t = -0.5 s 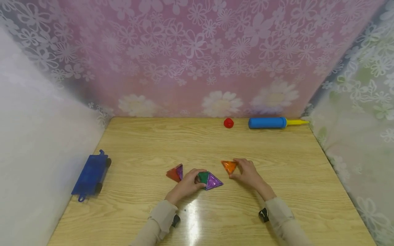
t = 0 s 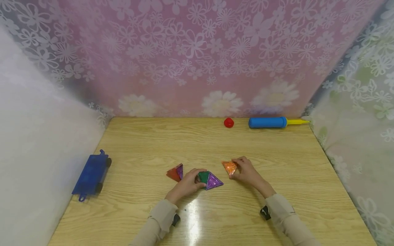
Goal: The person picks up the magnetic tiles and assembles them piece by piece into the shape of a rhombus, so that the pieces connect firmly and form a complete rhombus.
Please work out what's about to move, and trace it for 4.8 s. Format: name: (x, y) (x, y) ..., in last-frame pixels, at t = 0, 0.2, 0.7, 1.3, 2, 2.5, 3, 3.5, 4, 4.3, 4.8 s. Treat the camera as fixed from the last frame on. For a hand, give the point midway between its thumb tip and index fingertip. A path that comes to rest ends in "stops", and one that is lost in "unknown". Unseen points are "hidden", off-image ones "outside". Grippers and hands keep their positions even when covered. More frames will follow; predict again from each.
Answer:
orange triangular magnetic tile: (230, 167) (230, 167) (230, 169) (223, 174) (220, 174) (219, 174) (219, 173) (217, 174) stops
right hand: (234, 168) (234, 168) (234, 170) (228, 175) (225, 176) (224, 175) (222, 170) (222, 168) (218, 172) stops

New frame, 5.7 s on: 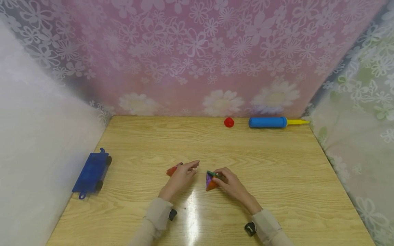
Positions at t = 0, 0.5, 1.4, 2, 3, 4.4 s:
orange triangular magnetic tile: (213, 184) (214, 183) (217, 178) (218, 176) (214, 177) (210, 176)
red and purple magnetic tile pyramid: (174, 170) (174, 170) (184, 174) (198, 175) stops
left hand: (203, 166) (182, 161) (192, 170) (205, 172) stops
right hand: (217, 176) (216, 176) (217, 174) (218, 172) (214, 173) (209, 172)

